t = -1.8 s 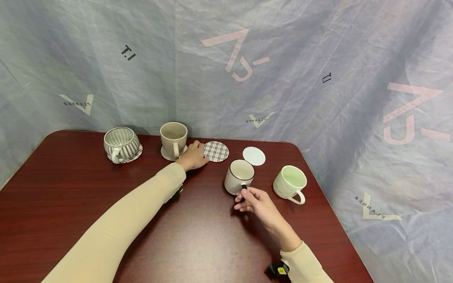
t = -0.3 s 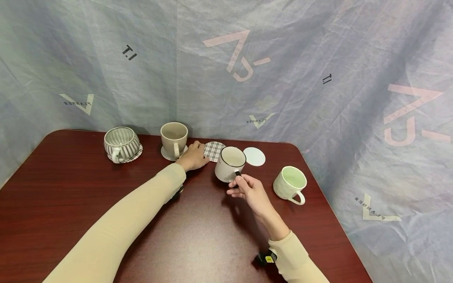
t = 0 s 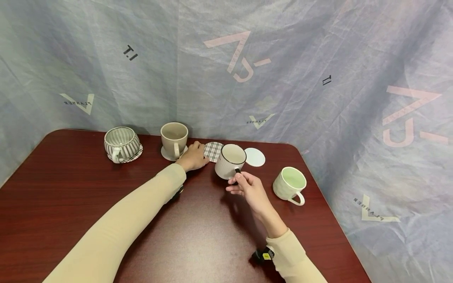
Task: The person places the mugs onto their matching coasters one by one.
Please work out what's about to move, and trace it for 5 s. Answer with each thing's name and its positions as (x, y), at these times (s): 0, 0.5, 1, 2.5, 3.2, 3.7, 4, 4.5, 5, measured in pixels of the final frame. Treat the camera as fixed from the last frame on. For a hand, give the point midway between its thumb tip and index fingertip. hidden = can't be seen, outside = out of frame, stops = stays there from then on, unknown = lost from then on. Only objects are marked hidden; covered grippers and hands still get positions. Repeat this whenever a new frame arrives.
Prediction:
white mug with black rim and handle: (230, 161) (229, 155) (227, 149) (219, 138) (220, 138) (220, 140) stops
right hand: (234, 178) (232, 172) (229, 166) (222, 152) (222, 150) (223, 153) stops

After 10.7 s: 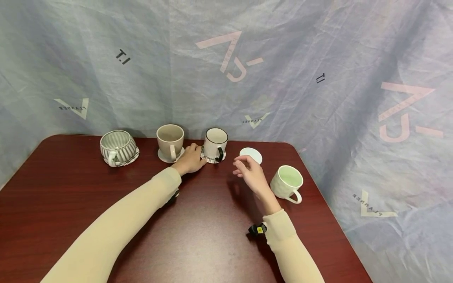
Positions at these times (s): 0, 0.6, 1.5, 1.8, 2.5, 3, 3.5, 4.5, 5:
left hand: (203, 153) (205, 153) (210, 151) (213, 151) (224, 156) (232, 159) (238, 161) (247, 159) (246, 159)
right hand: (236, 160) (240, 161) (250, 167) (257, 169) (277, 176) (284, 179) (292, 184) (303, 188) (306, 188)

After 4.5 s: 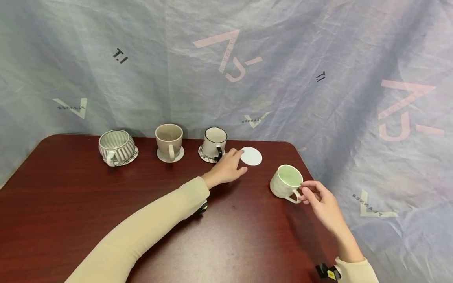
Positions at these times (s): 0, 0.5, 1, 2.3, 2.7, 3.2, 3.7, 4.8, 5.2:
right hand: (303, 188) (306, 189) (306, 190) (304, 191) (304, 193) (303, 193) (302, 194) (298, 196) (295, 196)

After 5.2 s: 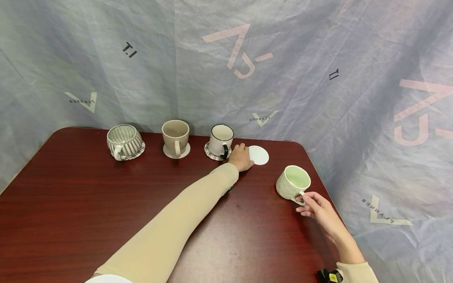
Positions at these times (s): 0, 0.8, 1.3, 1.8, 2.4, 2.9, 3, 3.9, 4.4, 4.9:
light green mug: (293, 182) (293, 182) (292, 182) (291, 181) (288, 175) (285, 169) (284, 167) (275, 157) (273, 153) (269, 149)
right hand: (302, 198) (301, 200) (300, 199) (301, 197) (299, 191) (295, 184) (294, 183) (285, 172) (281, 166) (277, 162)

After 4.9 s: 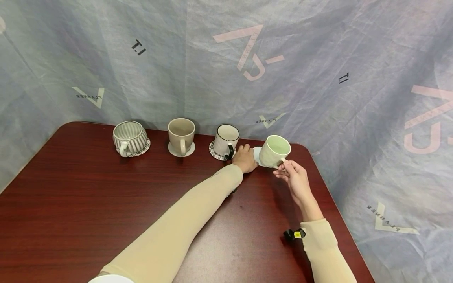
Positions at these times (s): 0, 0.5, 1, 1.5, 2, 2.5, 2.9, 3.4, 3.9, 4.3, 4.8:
right hand: (283, 164) (280, 161) (279, 159) (277, 158) stops

